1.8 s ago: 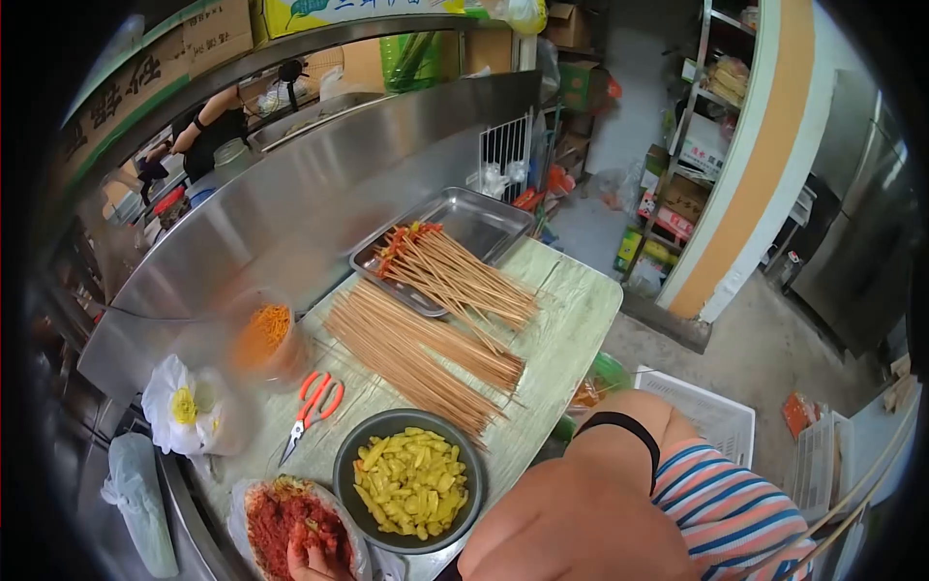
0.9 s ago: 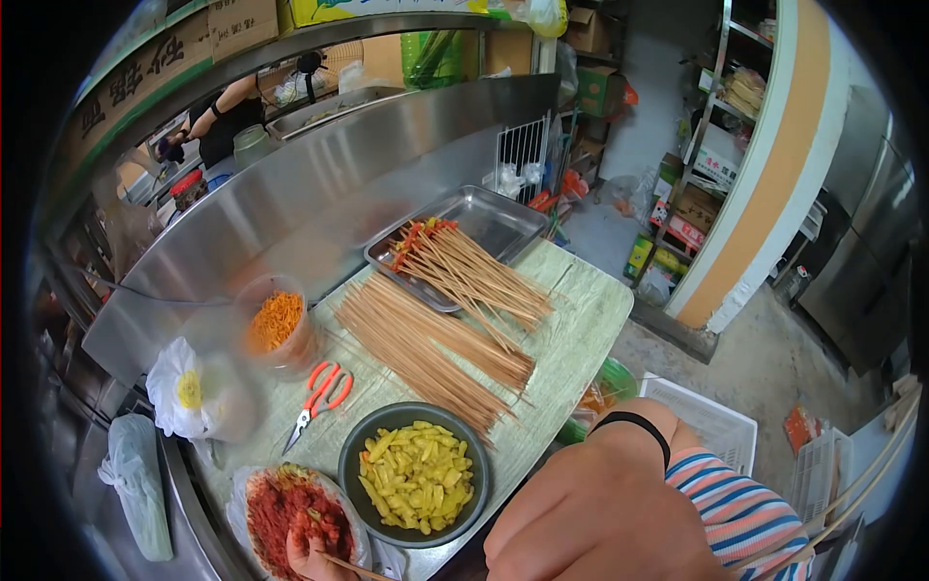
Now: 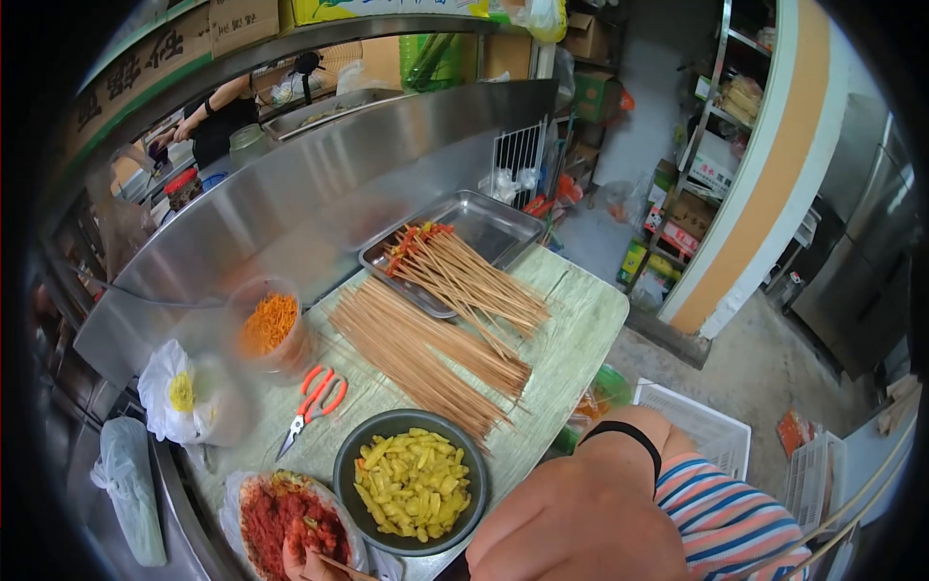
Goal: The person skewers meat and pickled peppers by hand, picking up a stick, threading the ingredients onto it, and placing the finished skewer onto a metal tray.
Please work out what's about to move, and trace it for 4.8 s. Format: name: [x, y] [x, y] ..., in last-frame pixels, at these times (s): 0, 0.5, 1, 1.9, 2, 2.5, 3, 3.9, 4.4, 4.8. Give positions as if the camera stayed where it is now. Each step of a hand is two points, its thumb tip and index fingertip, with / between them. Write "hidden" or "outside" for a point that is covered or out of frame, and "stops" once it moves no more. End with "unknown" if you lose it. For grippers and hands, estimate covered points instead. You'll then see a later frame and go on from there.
pair of bamboo skewers: [795, 552] [806, 550] [811, 543] [455, 514] [465, 473] [501, 409] [514, 384] [494, 406] [503, 381] [630, 213]
right hand: outside outside outside [555, 540]/[549, 509] [532, 509]/[513, 481] unknown

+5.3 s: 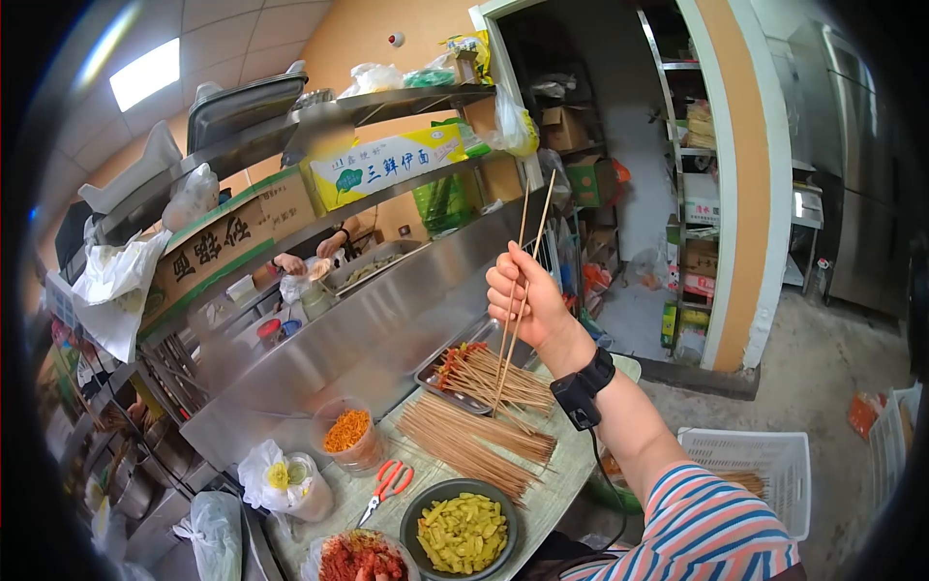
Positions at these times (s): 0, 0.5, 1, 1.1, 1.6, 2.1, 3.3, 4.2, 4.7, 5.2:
pair of bamboo skewers: [520, 293] [508, 291] [492, 430] [485, 439] stops
right hand: [514, 244]/[518, 277] [507, 238]/[508, 268] [476, 398]/[480, 421] [479, 424]/[483, 445] [471, 445]/[475, 468] [468, 452]/[472, 474] [466, 455]/[470, 475] [466, 456]/[469, 476] stops

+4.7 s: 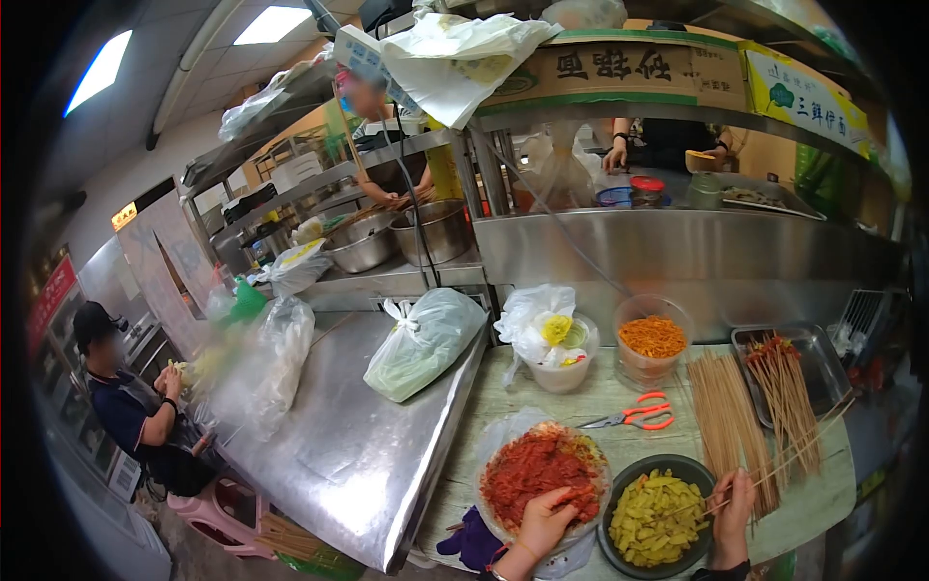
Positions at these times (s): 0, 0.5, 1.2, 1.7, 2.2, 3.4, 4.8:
pair of bamboo skewers: [769, 468] [768, 471] [744, 472] [715, 472] [716, 465] [710, 484] [673, 509]
piece of red marinated meat: hidden [583, 500] [576, 497] [574, 494] [574, 491] [564, 483] [571, 475]
left hand: [579, 504]/[587, 490] [577, 504]/[584, 488] [575, 505]/[584, 490] [574, 502]/[580, 486] [576, 500]/[578, 477] [555, 487]/[558, 471] [538, 485]/[538, 466]
right hand: [744, 468]/[727, 488] [740, 469]/[720, 489] [738, 456]/[713, 473] [704, 456]/[682, 471] [694, 452]/[674, 470] [686, 469]/[664, 484] [647, 506]/[637, 501]

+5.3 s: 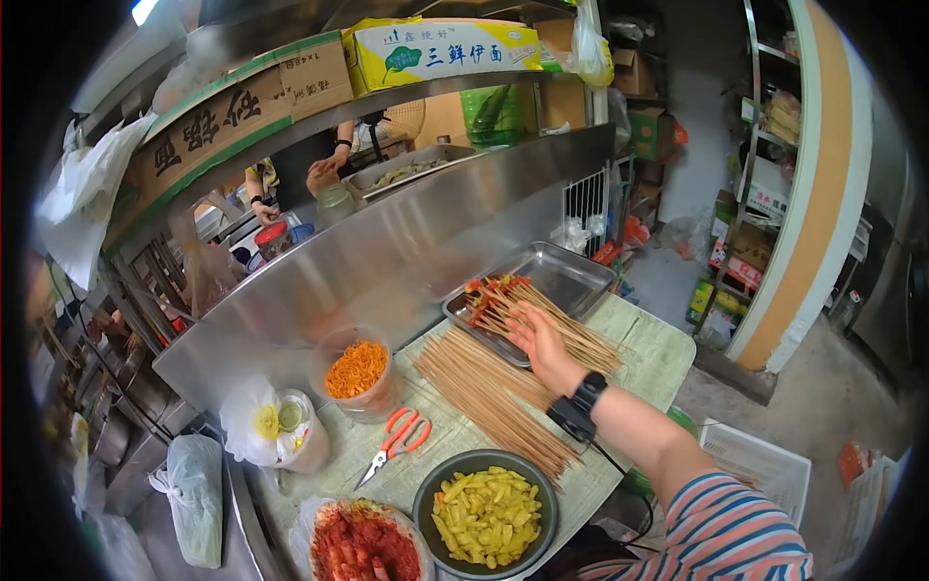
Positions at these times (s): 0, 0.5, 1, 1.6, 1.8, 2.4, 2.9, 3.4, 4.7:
bamboo skewer: hidden hidden hidden [483, 401] [484, 404] [517, 361] [510, 367] [493, 362] [442, 402]
right hand: [531, 310]/[520, 305] [491, 384]/[491, 384] [501, 395]/[507, 399] [485, 418]/[483, 421] [485, 431]/[483, 433] [518, 361]/[515, 367] [511, 357]/[512, 363] [492, 352]/[495, 357] [507, 391]/[501, 383]

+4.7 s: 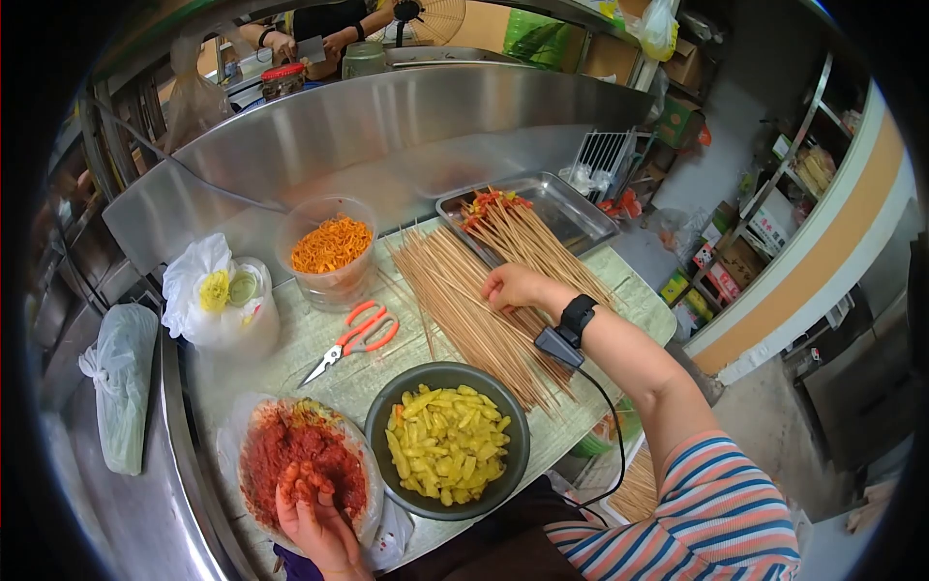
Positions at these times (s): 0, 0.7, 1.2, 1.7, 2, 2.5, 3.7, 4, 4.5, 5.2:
bamboo skewer: hidden hidden [489, 309] [491, 315] [499, 323] [498, 322] [552, 336] [311, 541] outside hidden
right hand: [493, 307]/[486, 297] [498, 322]/[493, 310] [495, 303]/[496, 300] [515, 288]/[509, 280] [515, 317]/[512, 300] [496, 319]/[490, 317] [558, 340]/[567, 333] outside outside [634, 444]/[633, 444]

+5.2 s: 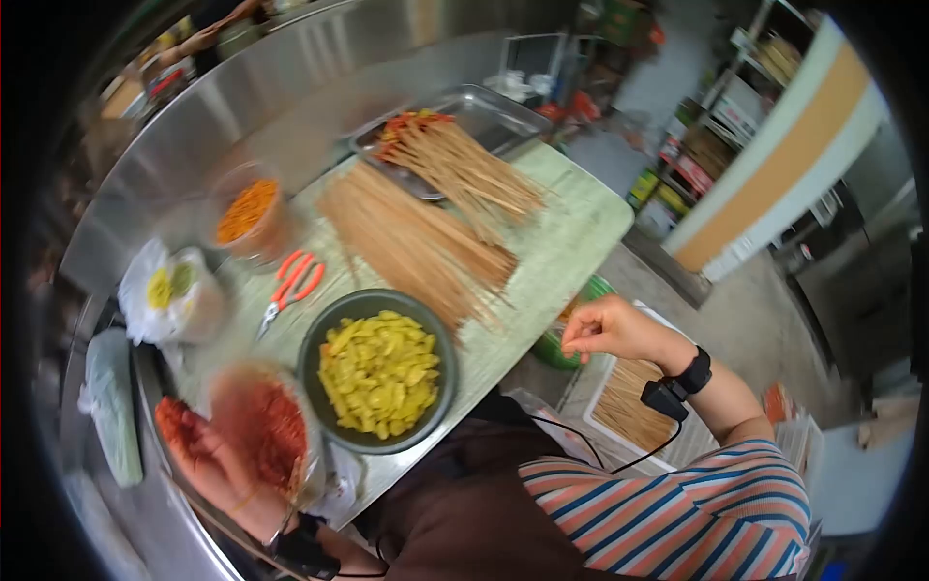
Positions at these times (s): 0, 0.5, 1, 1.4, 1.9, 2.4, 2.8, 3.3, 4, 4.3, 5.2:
bamboo skewer: hidden hidden hidden [304, 514] [282, 247] [356, 208] hidden hidden hidden hidden hidden
left hand: [171, 436]/[164, 409] [167, 435]/[160, 404] [176, 425]/[166, 394] [183, 424]/[170, 402] [179, 432]/[169, 410] [236, 455]/[223, 440] [250, 451]/[234, 433] [263, 444]/[243, 426] [270, 444]/[250, 423] [270, 441]/[249, 420] [255, 446]/[241, 429]
right hand: [570, 350]/[571, 351] [589, 316]/[588, 321] [590, 313]/[594, 320] [459, 466]/[425, 451] [244, 346]/[266, 413] [346, 217]/[356, 213] [365, 232]/[371, 228] [415, 209]/[418, 208] [360, 245]/[382, 236] [390, 223]/[403, 214] [409, 219]/[413, 207]

